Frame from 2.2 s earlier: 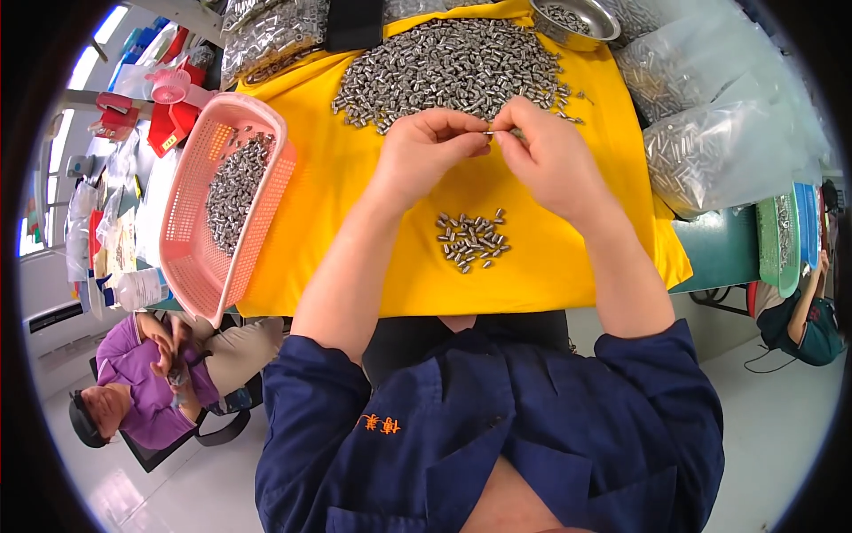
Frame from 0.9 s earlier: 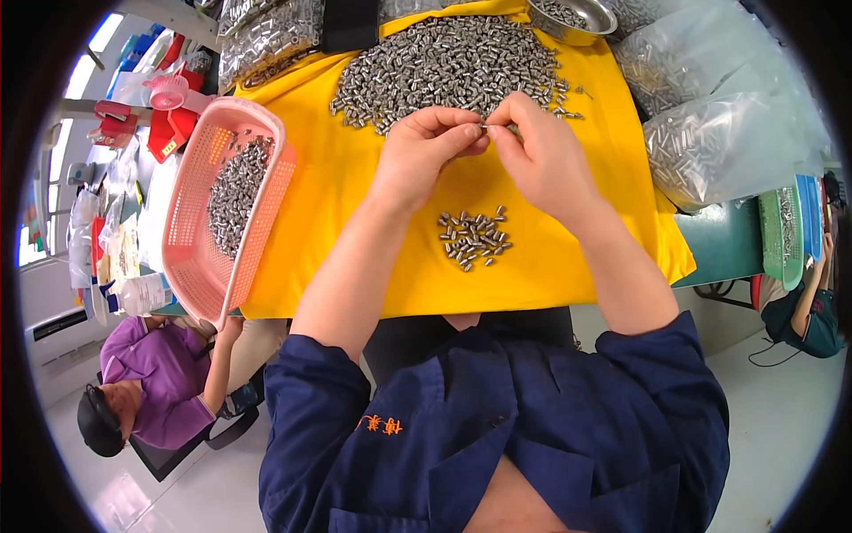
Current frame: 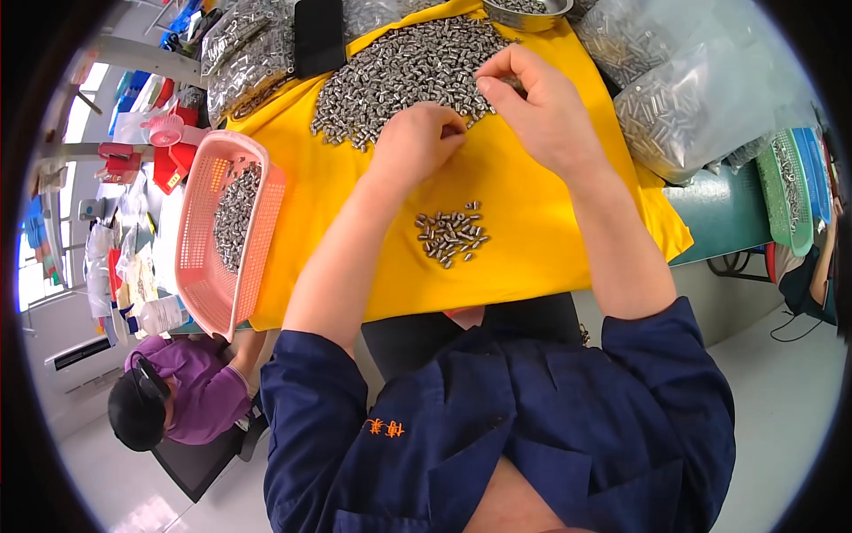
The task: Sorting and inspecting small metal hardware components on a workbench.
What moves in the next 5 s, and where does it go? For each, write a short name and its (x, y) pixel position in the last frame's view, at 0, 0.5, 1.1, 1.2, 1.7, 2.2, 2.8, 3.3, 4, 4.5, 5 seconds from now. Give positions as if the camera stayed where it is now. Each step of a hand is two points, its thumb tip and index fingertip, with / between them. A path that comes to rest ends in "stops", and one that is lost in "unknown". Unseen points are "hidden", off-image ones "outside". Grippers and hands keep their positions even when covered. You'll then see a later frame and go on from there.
thin metal pin gauge with handle: (501, 80) (492, 94) (468, 126) (464, 130) (481, 108) (466, 123) (467, 126) (515, 69) (481, 112) (469, 121) (462, 130)
small silver cylindrical part: (461, 129) (447, 132) (438, 134) (441, 137) (430, 127) (434, 129) (440, 131) (444, 201) stops
small silver cylindrical part: hidden hidden hidden hidden hidden hidden hidden (470, 119) (439, 132) (442, 129) (448, 134)
left hand: (460, 137)/(459, 129) (441, 141)/(448, 129) (431, 137)/(439, 124) (437, 139)/(441, 127) (431, 135)/(435, 123) (424, 131)/(429, 120) (435, 136)/(436, 127) (465, 127)/(465, 117) (437, 138)/(438, 124) (434, 134)/(436, 119) (442, 139)/(444, 128)
right hand: (485, 81)/(487, 81) (475, 96)/(480, 96) (456, 132)/(460, 129) (455, 137)/(462, 134) (464, 111)/(468, 110) (453, 126)/(456, 123) (456, 127)/(461, 125) (495, 68)/(494, 65) (470, 113)/(473, 108) (458, 126)/(460, 122) (458, 132)/(463, 129)

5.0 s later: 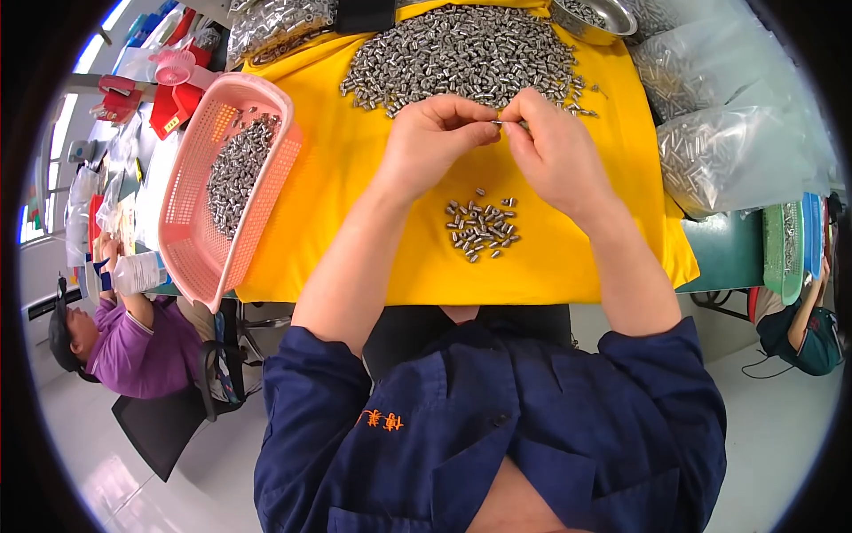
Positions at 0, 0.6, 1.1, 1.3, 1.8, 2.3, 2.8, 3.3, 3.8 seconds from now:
thin metal pin gauge with handle: (514, 124) (527, 112) (523, 117) (516, 121) (586, 76) (580, 79) (555, 94) (525, 117) (517, 119)
small silver cylindrical part: hidden hidden hidden hidden hidden (533, 114) (495, 117) stops
left hand: (487, 128)/(490, 117) (476, 121)/(484, 107) (481, 117)/(488, 106) (484, 119)/(488, 109) (500, 167)/(509, 156) (528, 120)/(521, 113) (491, 125)/(497, 115) (485, 118)/(491, 107) (489, 121)/(490, 111)
right hand: (511, 125)/(515, 122) (518, 113)/(520, 110) (513, 120)/(514, 118) (509, 122)/(513, 120) (570, 74)/(566, 74) (564, 76)/(562, 71) (545, 92)/(545, 89) (513, 119)/(513, 118) (512, 120)/(517, 118)

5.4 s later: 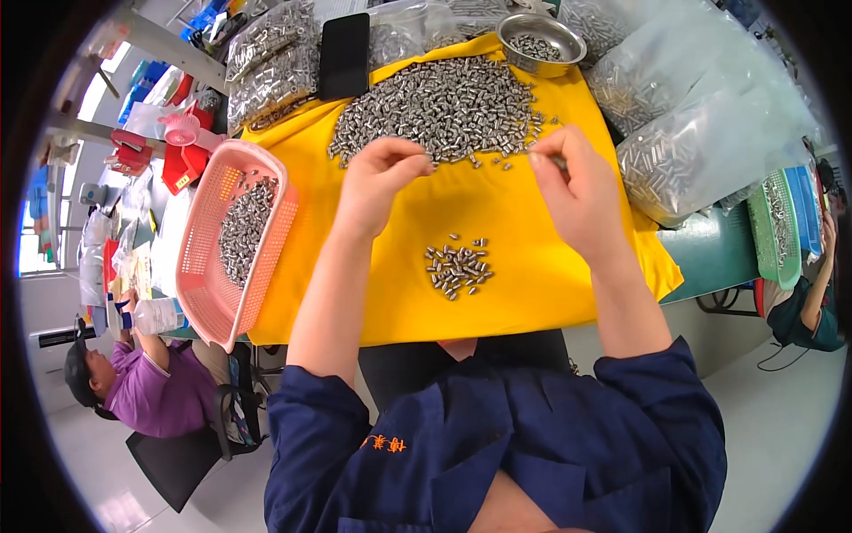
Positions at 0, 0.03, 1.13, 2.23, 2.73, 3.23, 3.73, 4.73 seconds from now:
thin metal pin gauge with handle: (549, 159) (548, 165) (551, 212) (586, 212) (544, 158) (516, 147) (490, 185) (495, 185)
small silver cylindrical part: (430, 161) (446, 153) hidden hidden hidden hidden hidden hidden
small silver cylindrical part: hidden hidden hidden hidden (488, 158) (473, 183) (463, 189) (446, 191)
left hand: (423, 154)/(422, 148) (441, 152)/(440, 145) (482, 266)/(477, 258) (507, 130)/(513, 110) (478, 166)/(482, 157) (465, 189)/(469, 181) (455, 191)/(459, 180) (442, 192)/(440, 182)
right hand: (524, 158)/(529, 156) (529, 168)/(533, 166) (541, 213)/(541, 211) (575, 206)/(579, 204) (528, 162)/(530, 158) (494, 150)/(494, 148) (475, 188)/(476, 185) (493, 181)/(496, 180)

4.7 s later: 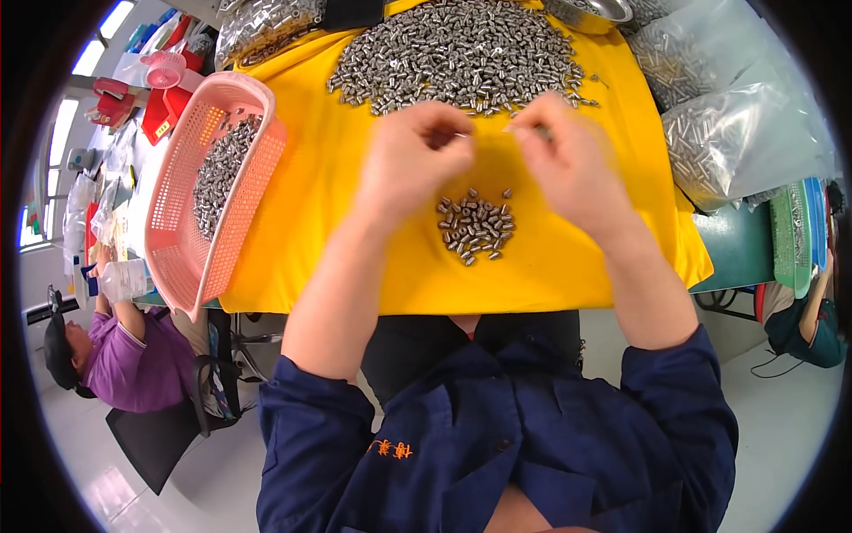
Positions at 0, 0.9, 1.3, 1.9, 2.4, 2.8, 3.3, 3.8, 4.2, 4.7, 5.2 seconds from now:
thin metal pin gauge with handle: (531, 131) (528, 129) (517, 136) (540, 113) (532, 126) (516, 135) (529, 124) (527, 128) (520, 128) (556, 105) (546, 113)
small silver cylindrical part: (467, 136) (488, 129) (490, 134) hidden hidden hidden hidden hidden hidden hidden hidden
small silver cylindrical part: hidden hidden hidden (457, 115) (498, 127) (500, 136) (476, 115) (495, 128) (501, 129) (561, 220) (561, 220)
left hand: (462, 136)/(461, 125) (472, 128)/(486, 115) (480, 133)/(487, 122) (451, 119)/(446, 111) (482, 132)/(485, 115) (489, 138)/(493, 125) (464, 119)/(470, 109) (475, 123)/(482, 116) (486, 129)/(488, 122) (477, 137)/(483, 122) (478, 134)/(476, 127)
right hand: (530, 126)/(533, 126) (513, 129)/(514, 127) (511, 133)/(512, 130) (523, 112)/(524, 111) (514, 129)/(515, 127) (511, 135)/(517, 134) (519, 126)/(521, 121) (515, 129)/(516, 127) (514, 128)/(517, 127) (540, 106)/(542, 101) (530, 117)/(532, 112)

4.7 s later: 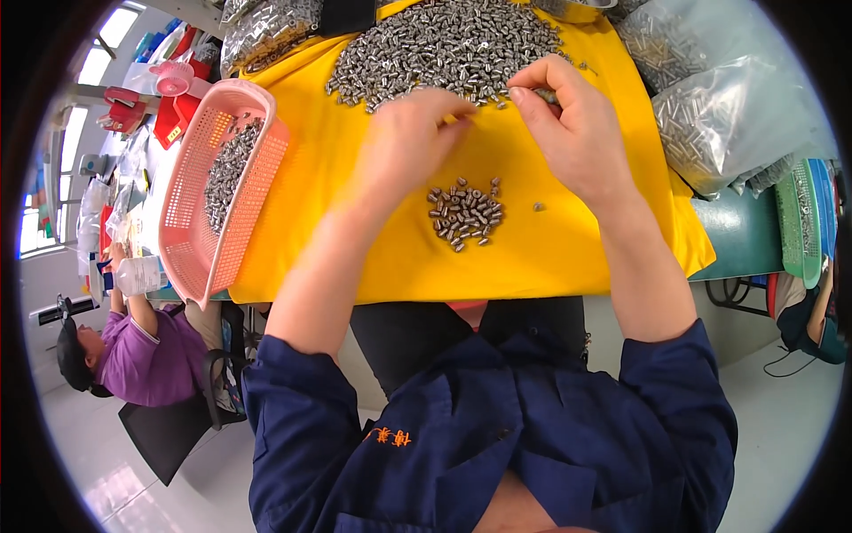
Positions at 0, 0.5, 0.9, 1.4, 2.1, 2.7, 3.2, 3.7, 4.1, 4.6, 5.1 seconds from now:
thin metal pin gauge with handle: (535, 93) (527, 102) (514, 119) (505, 122) (514, 114) (510, 115) (560, 72) (556, 75) (546, 81) (522, 111) (505, 120)
small silver cylindrical part: (538, 207) (538, 207) (538, 207) (538, 207) (538, 207) (538, 207) (557, 206) (508, 213) stops
small silver cylindrical part: hidden hidden hidden hidden hidden hidden hidden (478, 105) (476, 106) (489, 113) (488, 120)
left hand: (466, 130)/(472, 116) (468, 128)/(466, 121) (475, 133)/(474, 120) (476, 132)/(476, 122) (462, 113)/(468, 103) (472, 126)/(474, 119) (548, 214)/(547, 201) (477, 110)/(471, 100) (469, 112)/(467, 104) (479, 116)/(483, 105) (478, 125)/(482, 116)
right hand: (520, 96)/(522, 90) (511, 107)/(513, 102) (500, 122)/(501, 120) (496, 125)/(501, 122) (499, 115)/(500, 112) (504, 110)/(510, 107) (539, 73)/(541, 68) (537, 75)/(537, 69) (530, 82)/(529, 77) (508, 113)/(509, 110) (505, 119)/(510, 118)

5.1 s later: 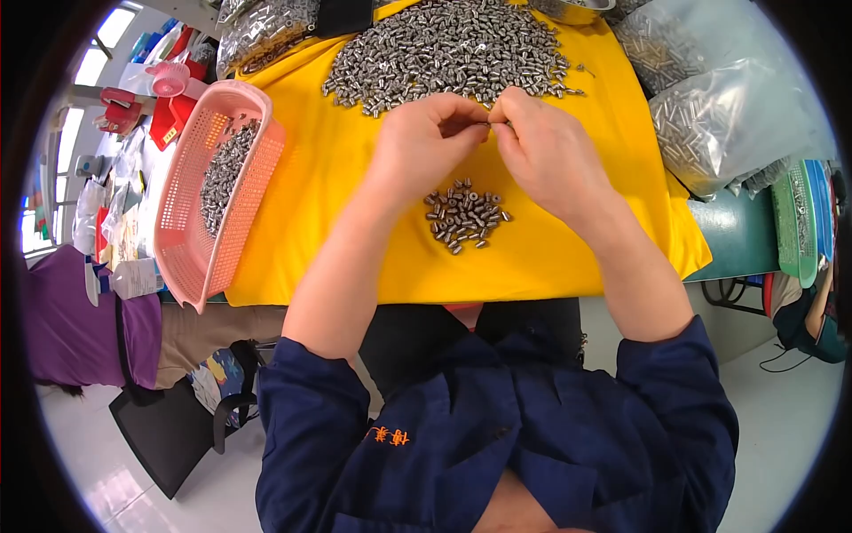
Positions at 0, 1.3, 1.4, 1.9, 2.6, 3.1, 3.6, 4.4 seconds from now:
thin metal pin gauge with handle: (503, 123) (536, 99) (557, 86) (556, 78) (522, 112) (533, 104) (522, 109) (557, 85)
small silver cylindrical part: (486, 123) (476, 116) (495, 167) (523, 206) stops
small silver cylindrical part: hidden hidden hidden (501, 109) (488, 116) (460, 111) (481, 105) (508, 181)
left hand: (475, 127)/(479, 117) (473, 128)/(476, 121) (480, 171)/(488, 159) (497, 112)/(496, 104) (484, 120)/(485, 107) (462, 119)/(460, 108) (467, 106)/(478, 94) (492, 177)/(503, 162)
right hand: (503, 121)/(507, 120) (523, 99)/(525, 96) (538, 87)/(538, 82) (541, 77)/(537, 72) (510, 116)/(511, 114) (522, 108)/(524, 106) (509, 110)/(509, 108) (536, 83)/(536, 78)

